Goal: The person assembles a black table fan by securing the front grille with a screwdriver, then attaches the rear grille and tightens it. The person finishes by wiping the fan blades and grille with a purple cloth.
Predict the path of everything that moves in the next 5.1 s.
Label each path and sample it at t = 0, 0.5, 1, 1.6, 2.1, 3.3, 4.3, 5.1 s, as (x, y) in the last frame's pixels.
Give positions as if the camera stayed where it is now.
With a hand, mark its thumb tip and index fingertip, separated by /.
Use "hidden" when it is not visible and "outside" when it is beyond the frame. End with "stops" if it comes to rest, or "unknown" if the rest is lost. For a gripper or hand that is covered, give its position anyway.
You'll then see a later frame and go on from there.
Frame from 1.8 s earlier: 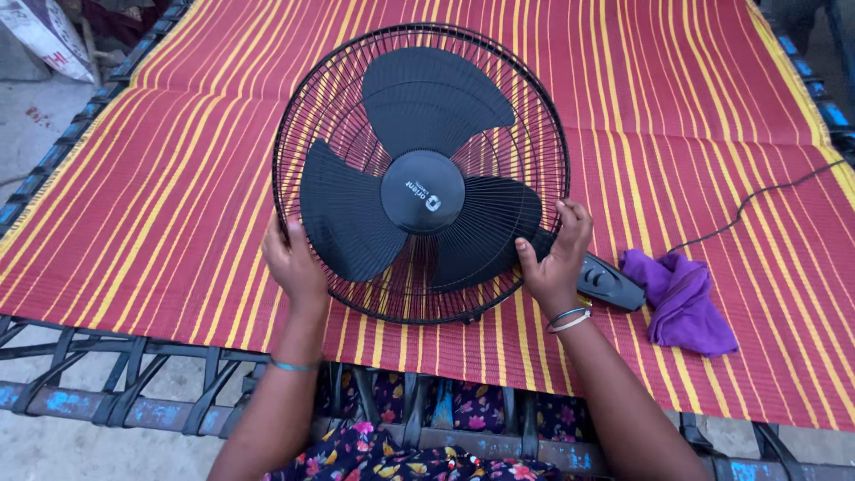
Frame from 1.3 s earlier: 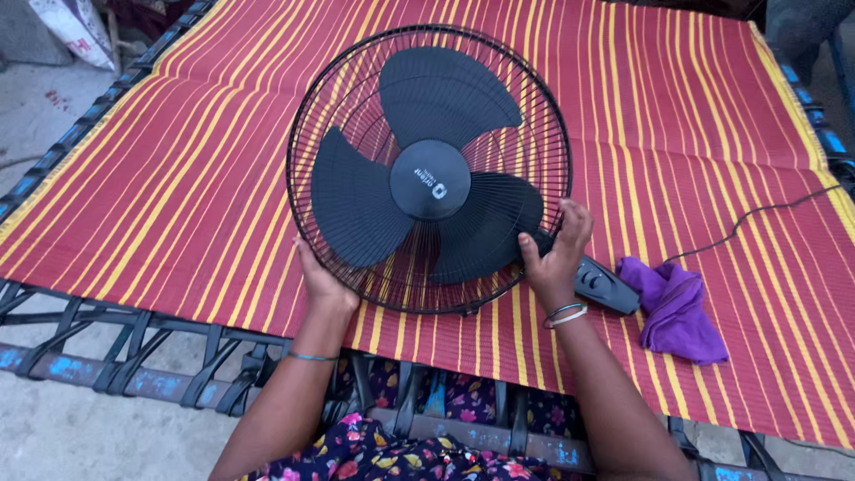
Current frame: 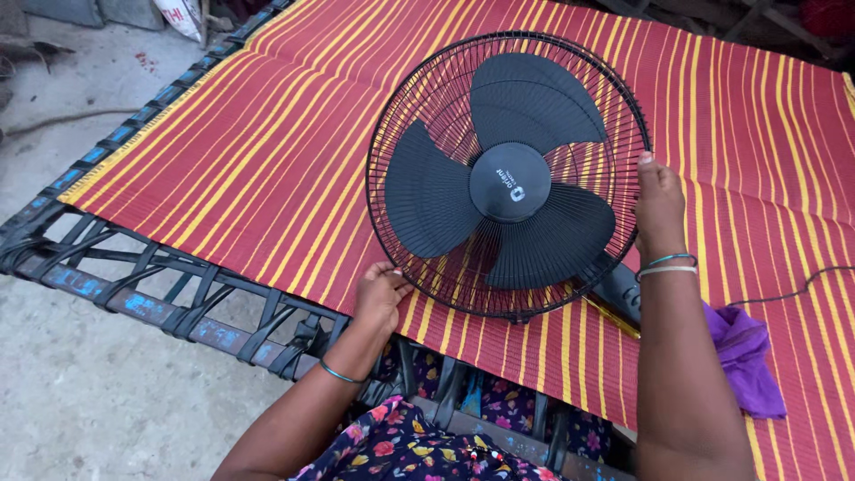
black table fan: (509, 183) (514, 179) (516, 185) (514, 198) (518, 205) (505, 212) (494, 213) (497, 215)
left hand: (400, 276)/(397, 263) (399, 272)/(394, 266) (368, 193)/(377, 188) (386, 134)/(390, 133) (405, 92)/(413, 98) (502, 53)/(497, 56) (544, 65)/(535, 66) (544, 80)/(543, 69)
right hand: (649, 155)/(635, 166) (647, 156)/(640, 170) (645, 163)/(645, 175) (644, 94)/(624, 112) (615, 73)/(608, 84) (590, 60)/(584, 71) (606, 85)/(598, 96) (605, 83)/(599, 97)

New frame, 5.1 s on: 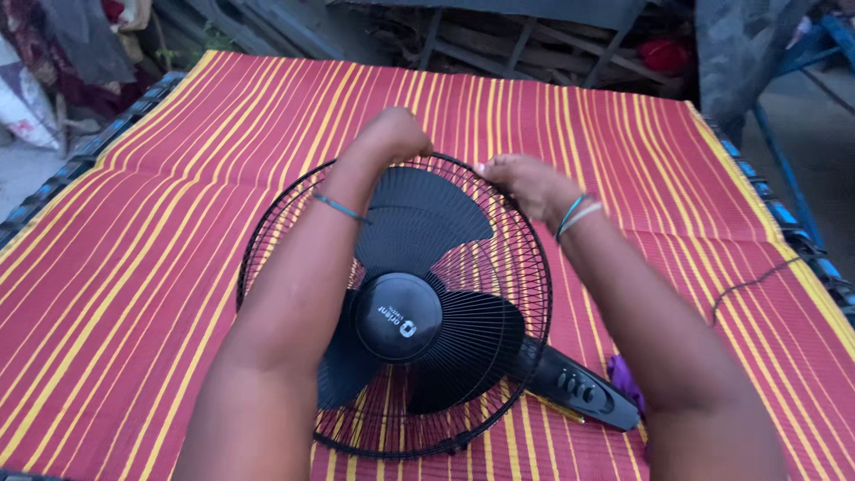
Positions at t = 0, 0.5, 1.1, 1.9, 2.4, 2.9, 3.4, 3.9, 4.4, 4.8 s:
black table fan: (399, 313) (392, 314) (382, 313) (377, 314) (381, 293) (375, 297) (378, 293) (376, 304) stops
left hand: (422, 158)/(419, 146) (419, 145)/(410, 143) (478, 174)/(464, 172) (457, 177)/(452, 178) (479, 169)/(458, 171) (473, 173)/(453, 168) (482, 170)/(461, 167) (462, 146)/(454, 142) (393, 141)/(380, 139) (407, 124)/(387, 137)
right hand: (477, 166)/(475, 179) (494, 207)/(485, 201) (503, 219)/(493, 207) (503, 219)/(495, 214) (498, 232)/(503, 192) (490, 236)/(504, 193) (490, 232)/(515, 199) (489, 242)/(513, 205) (494, 245)/(517, 211) (493, 250)/(518, 214)

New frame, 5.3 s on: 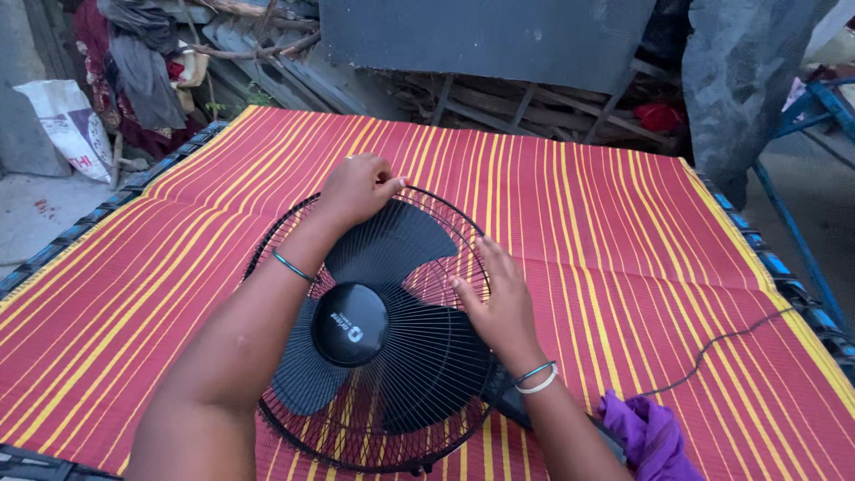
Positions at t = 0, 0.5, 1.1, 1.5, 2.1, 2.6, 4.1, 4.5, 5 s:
black table fan: (367, 323) (369, 311) (370, 304) (373, 303) (374, 299) (376, 299) (357, 309) (344, 309) (338, 293)
left hand: (404, 185)/(388, 183) (404, 173)/(392, 173) (410, 172)/(397, 171) (410, 175)/(397, 169) (406, 184)/(397, 165) (466, 241)/(449, 185) (426, 425)/(454, 414) (391, 457)/(361, 364) (367, 419)/(338, 327)
right hand: (457, 280)/(483, 240) (516, 332)/(512, 322) (508, 337)/(512, 325) (513, 335)/(510, 325) (498, 383)/(500, 367) (498, 378)/(506, 364) outside/(497, 439) outside/(467, 434) (396, 434)/(427, 350)

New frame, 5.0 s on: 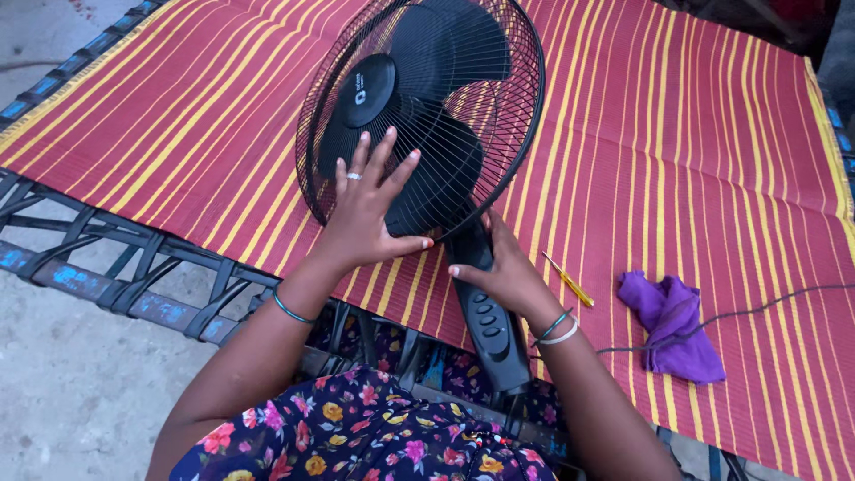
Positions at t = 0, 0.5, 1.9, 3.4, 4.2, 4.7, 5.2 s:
black table fan: (418, 123) (408, 115) (411, 124) (427, 130) (445, 129) (441, 132) (441, 123)
left hand: (430, 249)/(417, 154) (419, 227)/(405, 132) (427, 248)/(412, 160) (463, 239)/(415, 142) (471, 237)/(445, 125) (472, 237)/(447, 130) (473, 237)/(454, 141)
right hand: (452, 270)/(490, 203) (449, 226)/(455, 201) (463, 244)/(464, 231) (474, 246)/(490, 229) (481, 244)/(497, 220) stops

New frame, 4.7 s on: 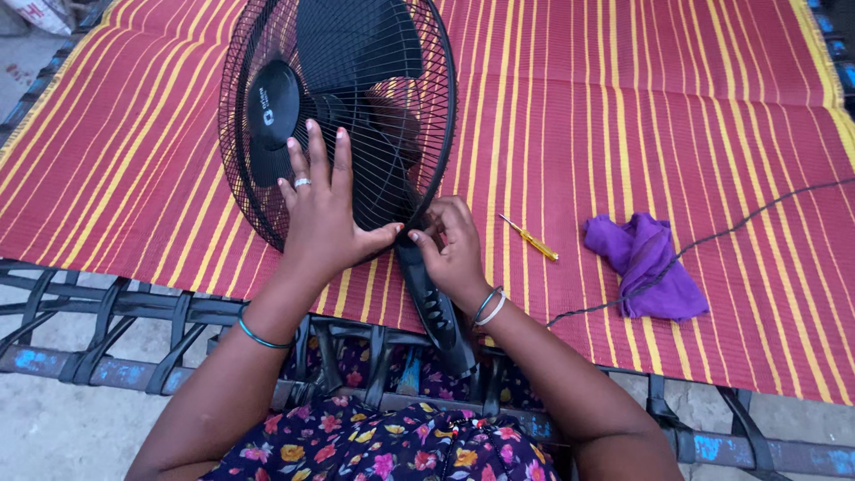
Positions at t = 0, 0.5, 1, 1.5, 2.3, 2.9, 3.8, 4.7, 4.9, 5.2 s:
black table fan: (337, 131) (335, 121) (334, 127) (330, 120) (370, 104) (384, 115) (369, 135) (362, 120) (368, 116) (369, 116)
yellow-handled screwdriver: (530, 239) (530, 239) (530, 239) (530, 239) (577, 195) (530, 193) (472, 267) (489, 247) stops
left hand: (401, 232)/(339, 128) (403, 231)/(352, 137) (246, 174)/(231, 160) (226, 191)/(255, 188) (274, 229)/(290, 228) (313, 245)/(323, 240) (424, 272)/(431, 219) (423, 276)/(427, 222) (428, 269)/(434, 219) (429, 269)/(437, 220)
right hand: (414, 232)/(425, 214) (414, 233)/(422, 210) (400, 280)/(456, 214) (452, 333)/(477, 266) (578, 208)/(584, 209) (538, 209)/(541, 201) (478, 266)/(482, 257) (494, 243)/(489, 238) (492, 246)/(490, 242) (497, 251)/(491, 245)

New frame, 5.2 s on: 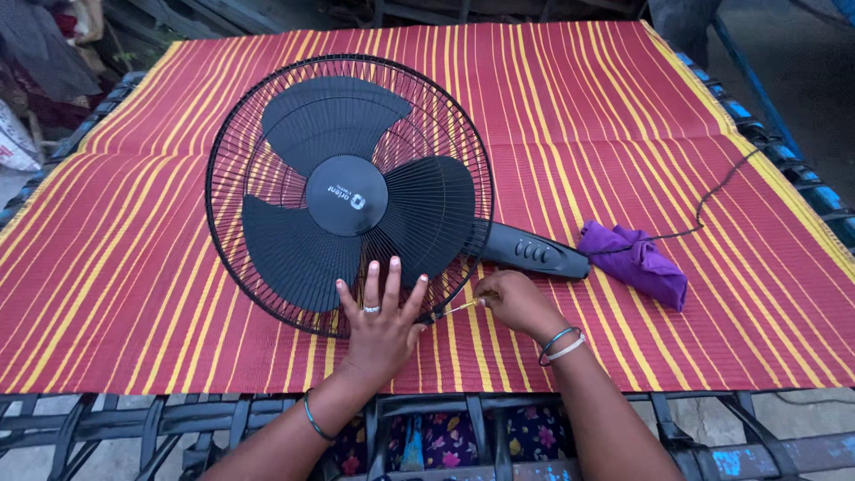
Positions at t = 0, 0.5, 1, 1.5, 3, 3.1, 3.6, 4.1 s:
yellow-handled screwdriver: (476, 303) (471, 301) (475, 286) (474, 287) (471, 282) stops
right hand: (484, 299)/(478, 295) (480, 298)/(476, 293) (474, 280)/(479, 278) (477, 278)/(483, 262) (481, 275)/(481, 256) (480, 275)/(482, 260) (476, 267)/(480, 261) (486, 271)/(484, 250)

